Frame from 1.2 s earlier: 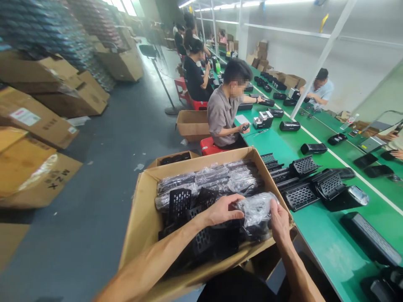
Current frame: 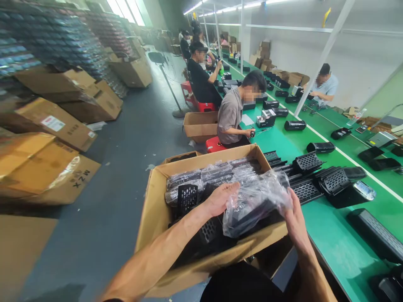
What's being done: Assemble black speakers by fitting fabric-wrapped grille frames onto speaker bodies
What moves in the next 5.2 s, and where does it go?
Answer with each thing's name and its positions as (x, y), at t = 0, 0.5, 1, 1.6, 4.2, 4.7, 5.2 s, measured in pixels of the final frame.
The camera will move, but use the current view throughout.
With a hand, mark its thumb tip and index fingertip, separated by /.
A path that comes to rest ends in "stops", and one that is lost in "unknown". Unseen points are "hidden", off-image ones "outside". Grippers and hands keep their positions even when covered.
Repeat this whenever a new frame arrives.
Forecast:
clear plastic bags: (257, 200) (244, 207) (263, 216) (269, 204) (289, 268) (256, 225) (269, 219)
black plastic grille frame: (252, 211) (243, 221) (271, 235) hidden hidden hidden hidden
black plastic grille frame: hidden hidden hidden hidden (265, 208) (229, 212) (245, 214)
left hand: (242, 182)/(233, 195) (242, 185)/(235, 199) (241, 185)/(238, 196) (266, 217)/(268, 218) (241, 198)/(241, 205) (236, 191)/(237, 192) (245, 191)/(244, 195)
right hand: (280, 203)/(281, 189) (260, 226)/(261, 216) (276, 210)/(272, 211) (283, 219)/(283, 209) (277, 206)/(276, 210) (272, 225)/(270, 231) (288, 212)/(289, 217)

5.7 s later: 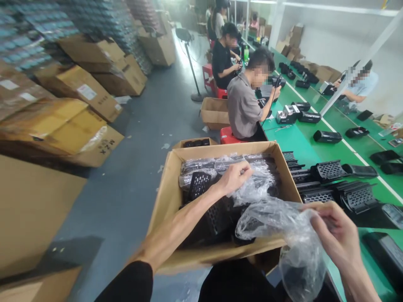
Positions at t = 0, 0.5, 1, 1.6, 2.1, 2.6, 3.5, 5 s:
clear plastic bags: (286, 235) (296, 244) (292, 248) hidden hidden (264, 255) hidden hidden
black plastic grille frame: (251, 190) (239, 197) (250, 199) (271, 201) (269, 203) (261, 208) (259, 219) hidden
left hand: (251, 173)/(247, 179) (247, 162)/(234, 167) (244, 156)/(232, 166) (236, 197)/(240, 190) (240, 201)/(244, 190) (238, 198)/(237, 194) (240, 199)/(235, 201) (286, 142)/(287, 156)
right hand: (318, 219)/(326, 230) (329, 224)/(312, 217) (267, 205)/(263, 199) unknown

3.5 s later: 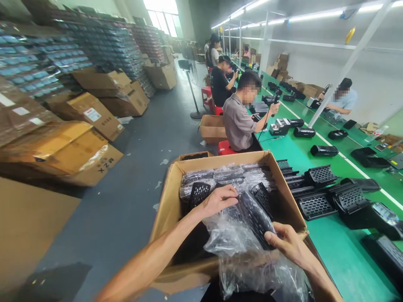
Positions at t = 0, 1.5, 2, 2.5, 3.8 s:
clear plastic bags: hidden hidden hidden (324, 279) (271, 250)
bagged black grille frame: hidden hidden (255, 185) hidden (249, 208)
left hand: (238, 200)/(234, 204) (264, 142)/(269, 154) (254, 185)/(249, 187) unknown

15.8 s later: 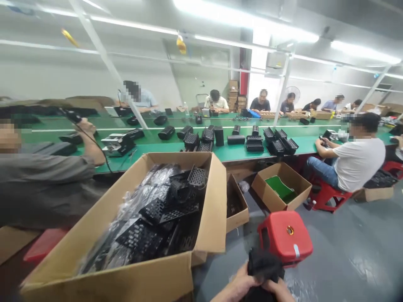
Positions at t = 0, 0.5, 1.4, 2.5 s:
stack of black fabric pieces: outside (237, 186) (255, 152) (246, 144)

